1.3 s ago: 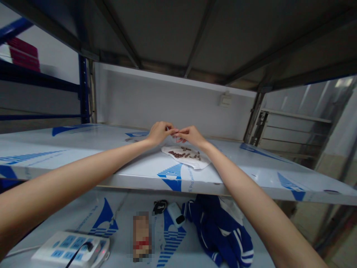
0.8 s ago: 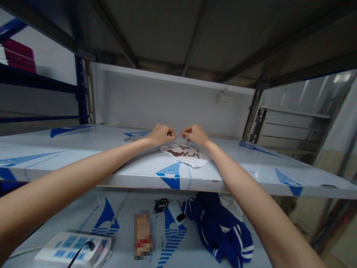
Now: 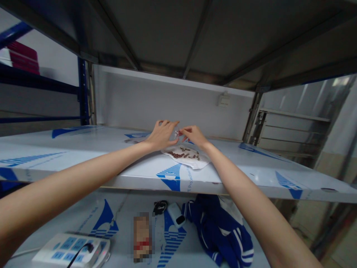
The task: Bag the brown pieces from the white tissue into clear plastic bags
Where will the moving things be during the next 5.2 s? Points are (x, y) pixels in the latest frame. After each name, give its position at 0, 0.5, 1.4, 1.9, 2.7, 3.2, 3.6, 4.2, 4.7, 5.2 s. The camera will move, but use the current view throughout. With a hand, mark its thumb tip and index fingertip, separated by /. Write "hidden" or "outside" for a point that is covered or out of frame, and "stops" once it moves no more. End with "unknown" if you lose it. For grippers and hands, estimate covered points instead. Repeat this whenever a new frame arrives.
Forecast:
clear plastic bag: (176, 134) (172, 133) (175, 134) (169, 129) (170, 132) (170, 133) (173, 133) (169, 130) (169, 132) (171, 133)
left hand: (179, 138)/(179, 123) (176, 138)/(176, 123) (180, 138)/(179, 127) (175, 131)/(173, 120) (176, 134)/(175, 124) (176, 135)/(175, 126) (179, 138)/(178, 127) (175, 132)/(174, 123) (175, 134)/(174, 125) (176, 137)/(176, 126)
right hand: (179, 131)/(177, 135) (182, 156)/(180, 155) (179, 130)/(178, 129) (180, 149)/(177, 146) (180, 155)/(178, 156) (179, 157)/(178, 156) (180, 128)/(179, 129) (180, 157)/(175, 155) (179, 159)/(176, 158) (179, 132)/(179, 134)

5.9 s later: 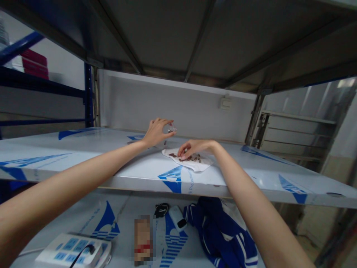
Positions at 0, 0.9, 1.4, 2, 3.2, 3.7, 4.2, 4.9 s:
clear plastic bag: (169, 130) (176, 136) (170, 130) (172, 134) (179, 135) stops
left hand: (175, 132)/(173, 122) (181, 139)/(181, 130) (176, 130)/(175, 121) (178, 137)/(177, 127) (172, 124)/(173, 125) (173, 125)/(172, 126) (176, 126)/(176, 130) (178, 129)/(177, 131)
right hand: (182, 159)/(178, 157) (182, 130)/(181, 127) (176, 155)/(174, 152) (179, 135)/(180, 136) (183, 127)/(182, 127) (184, 125)/(184, 121) (185, 125)/(190, 121) (181, 129)/(180, 131)

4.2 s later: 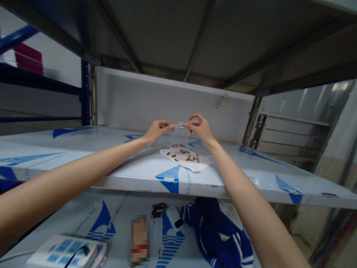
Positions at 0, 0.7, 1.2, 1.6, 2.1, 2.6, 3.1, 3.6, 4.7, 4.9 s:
clear plastic bag: (180, 136) (178, 135) (179, 138) (163, 132) (156, 145) (139, 143) hidden hidden hidden hidden
left hand: (175, 126)/(174, 129) (177, 128)/(175, 131) (177, 130)/(174, 134) (163, 121)/(163, 124) (169, 141)/(159, 144) (182, 139)/(177, 146) (181, 134)/(182, 142) (177, 134)/(177, 140) (175, 137)/(174, 138) (178, 137)/(176, 128)
right hand: (183, 125)/(189, 120) (179, 129)/(178, 131) (178, 129)/(177, 134) (190, 135)/(188, 133) (202, 147)/(200, 148) (177, 133)/(178, 135) (180, 130)/(182, 133) (181, 128)/(181, 127) (183, 135)/(184, 138) (181, 133)/(182, 136)

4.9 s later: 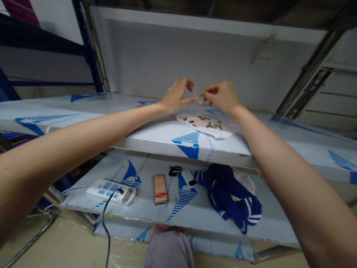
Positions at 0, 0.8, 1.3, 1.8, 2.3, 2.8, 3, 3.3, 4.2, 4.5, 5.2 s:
clear plastic bag: (197, 96) (197, 91) (189, 88) (189, 91) (187, 94) (186, 97) (184, 95) (186, 96) (185, 88) (185, 89) (188, 96)
left hand: (197, 99)/(195, 88) (202, 103)/(201, 78) (194, 97)/(194, 77) (194, 97)/(194, 81) (192, 100)/(192, 87) (191, 101)/(191, 89) (190, 99)/(189, 87) (191, 100)/(191, 84) (191, 93)/(187, 76) (191, 94)/(189, 78) (195, 103)/(196, 89)
right hand: (200, 93)/(202, 98) (198, 90)/(198, 96) (195, 99)/(195, 104) (194, 122)/(193, 122) (192, 123)/(189, 122) (191, 124)/(187, 121) (194, 122)/(191, 120) (198, 115)/(194, 111) (189, 111)/(187, 108) (187, 118)/(184, 118) (197, 91)/(196, 92)

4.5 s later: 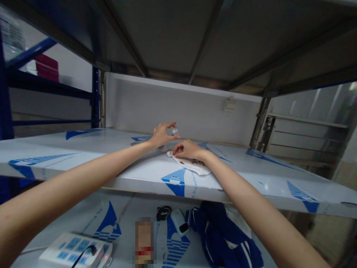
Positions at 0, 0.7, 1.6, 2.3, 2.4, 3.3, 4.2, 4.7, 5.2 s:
clear plastic bag: (173, 132) (176, 137) (175, 137) (176, 138) (176, 138) (176, 137) (178, 139) (177, 138) (181, 137)
left hand: (178, 136)/(176, 124) (182, 143)/(182, 132) (181, 142)/(181, 131) (182, 144)/(181, 132) (182, 144)/(182, 133) (183, 143)/(182, 132) (185, 145)/(186, 134) (184, 141)/(185, 131) (177, 129)/(178, 129)
right hand: (175, 156)/(173, 155) (183, 134)/(182, 134) (183, 139)/(182, 138) (196, 162)/(190, 159) (195, 163)/(191, 160) (196, 152)/(191, 146) (184, 136)/(184, 136) (183, 138)/(183, 138) (188, 133)/(188, 133)

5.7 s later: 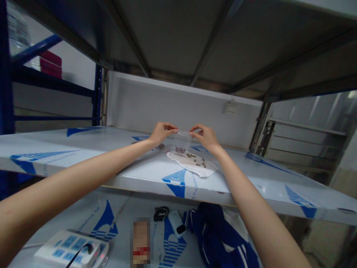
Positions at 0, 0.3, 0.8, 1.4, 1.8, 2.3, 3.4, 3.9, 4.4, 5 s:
clear plastic bag: (182, 141) (182, 142) (183, 144) (181, 147) (180, 140) (181, 143) (185, 137) (165, 140) (161, 147) hidden
left hand: (178, 131)/(178, 131) (178, 131)/(177, 132) (182, 133)/(182, 136) (183, 135)/(182, 137) (181, 130)/(180, 133) (182, 133)/(181, 134) (183, 134)/(181, 141) (166, 135)/(163, 141) (165, 132)/(164, 132) (186, 146)/(177, 144)
right hand: (190, 133)/(190, 132) (189, 135)/(190, 131) (189, 135)/(194, 129) (185, 137)/(186, 140) (187, 133)/(187, 135) (186, 133)/(189, 138) (190, 130)/(190, 131) (206, 156)/(205, 154) (207, 147)/(206, 145) (188, 133)/(187, 136)

